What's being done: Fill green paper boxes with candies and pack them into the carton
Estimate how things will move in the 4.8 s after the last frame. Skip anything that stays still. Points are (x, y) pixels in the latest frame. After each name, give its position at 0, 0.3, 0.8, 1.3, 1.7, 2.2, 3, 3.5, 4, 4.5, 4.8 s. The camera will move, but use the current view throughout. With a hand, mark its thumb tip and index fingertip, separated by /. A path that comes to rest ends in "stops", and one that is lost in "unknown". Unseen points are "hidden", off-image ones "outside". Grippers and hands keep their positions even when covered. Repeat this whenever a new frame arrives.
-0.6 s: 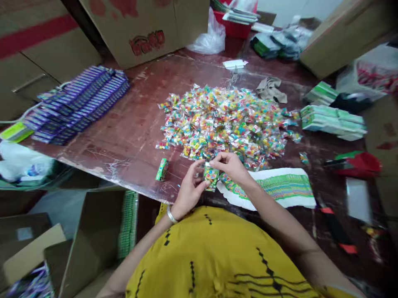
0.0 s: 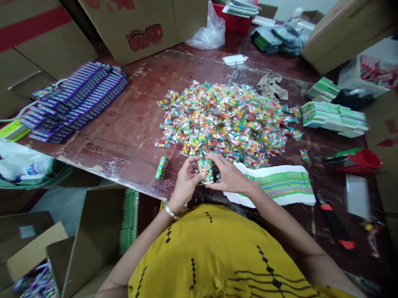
green candy box: (206, 171) (186, 165) (163, 164) (148, 151) (145, 155) stops
green candy box: hidden hidden hidden (234, 174) (233, 172) (226, 183) (211, 169) (214, 175) (210, 178) (211, 179) (207, 175)
left hand: (207, 174)/(201, 160) (183, 168)/(179, 154) (169, 165)/(163, 157) (155, 154)/(147, 138) (234, 184)/(231, 165) (229, 185)/(225, 184) (212, 172)/(214, 168) (213, 177)/(213, 165) (210, 175)/(204, 163) (210, 178)/(208, 162) (206, 174)/(203, 164)
right hand: (208, 187)/(205, 158) (202, 188)/(201, 151) (213, 174)/(211, 155) (241, 167)/(238, 166) (235, 170)/(240, 164) (236, 171)/(234, 174) (221, 173)/(223, 165) (219, 170)/(218, 163) (215, 166)/(220, 162) (213, 165)/(217, 168) (208, 182)/(207, 163)

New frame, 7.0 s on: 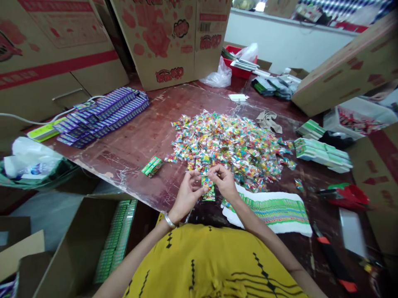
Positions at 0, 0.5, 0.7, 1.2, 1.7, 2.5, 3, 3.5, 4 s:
green candy box: (208, 187) (207, 190) (203, 184) (189, 175) (157, 164) (158, 169) stops
row of flat green box blanks: (271, 211) (271, 211) (271, 211) (271, 211) (271, 211) (270, 208) (267, 208) (260, 206) (254, 206)
left hand: (208, 188)/(200, 176) (207, 191)/(206, 175) (204, 185)/(200, 174) (189, 178)/(185, 175) (161, 168)/(154, 160) (228, 204)/(226, 186) (228, 208)/(227, 189) (225, 211)/(231, 193) (253, 239)/(267, 218)
right hand: (209, 174)/(212, 174) (209, 175)/(212, 179) (205, 203)/(203, 172) (203, 198)/(206, 167) (226, 183)/(224, 173) (230, 197)/(230, 190) (232, 197)/(239, 182) (246, 202)/(260, 187) (280, 198)/(294, 194)

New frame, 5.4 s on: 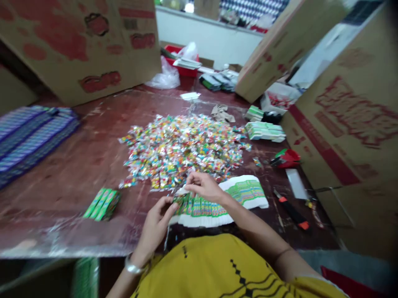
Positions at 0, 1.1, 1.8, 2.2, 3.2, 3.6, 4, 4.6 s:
green candy box: (180, 199) (172, 200) (181, 205) (179, 208) (154, 205) (168, 199) (168, 199) (171, 203)
small wrapped candy packet: hidden hidden hidden hidden (173, 167) (165, 183) hidden hidden
left hand: (179, 206)/(178, 201) (171, 201)/(168, 196) (177, 205)/(169, 195) (178, 209)/(171, 193) (154, 213)/(149, 203) (167, 208)/(164, 201) (170, 203)/(164, 192) (171, 205)/(160, 195)
right hand: (185, 187)/(189, 188) (176, 200)/(180, 195) (178, 194)/(181, 192) (175, 196)/(179, 194) (172, 168)/(171, 166) (168, 181)/(169, 181) (165, 191)/(165, 196) (168, 191)/(172, 186)

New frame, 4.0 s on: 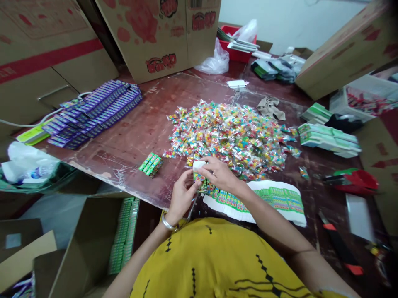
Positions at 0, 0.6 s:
right hand: (201, 169)/(199, 174) (203, 170)/(207, 167)

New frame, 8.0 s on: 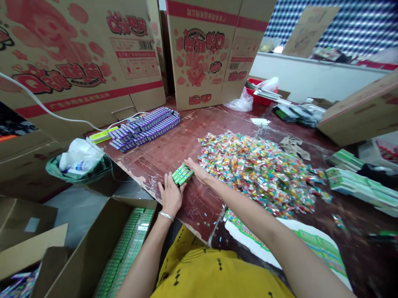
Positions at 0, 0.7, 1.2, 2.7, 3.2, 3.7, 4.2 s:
row of flat green box blanks: (286, 244) (286, 244) (286, 244) (272, 231) (266, 228) stops
left hand: (183, 183)/(171, 172) (182, 180)/(166, 169) (181, 184)/(161, 170) (256, 243)/(259, 216) (284, 272)/(290, 240) (306, 287)/(322, 265) (297, 283)/(308, 251)
right hand: (188, 158)/(181, 161) (187, 156)/(179, 159) (234, 168)/(225, 163) (271, 243)/(285, 224) (300, 241)/(311, 227) (321, 235)/(314, 221) (299, 235)/(297, 217)

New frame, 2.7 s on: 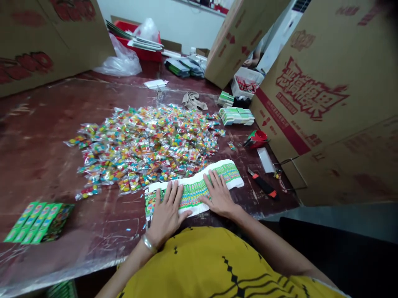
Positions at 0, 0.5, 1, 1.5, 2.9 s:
left hand: (190, 209)/(184, 186) (213, 210)/(210, 186) (226, 207)/(229, 185) (221, 211)/(220, 184) (155, 219)/(154, 209)
right hand: (200, 199)/(204, 175) (217, 179)/(220, 164) (226, 165)/(221, 157) (216, 175)/(211, 163) (148, 187)/(154, 185)

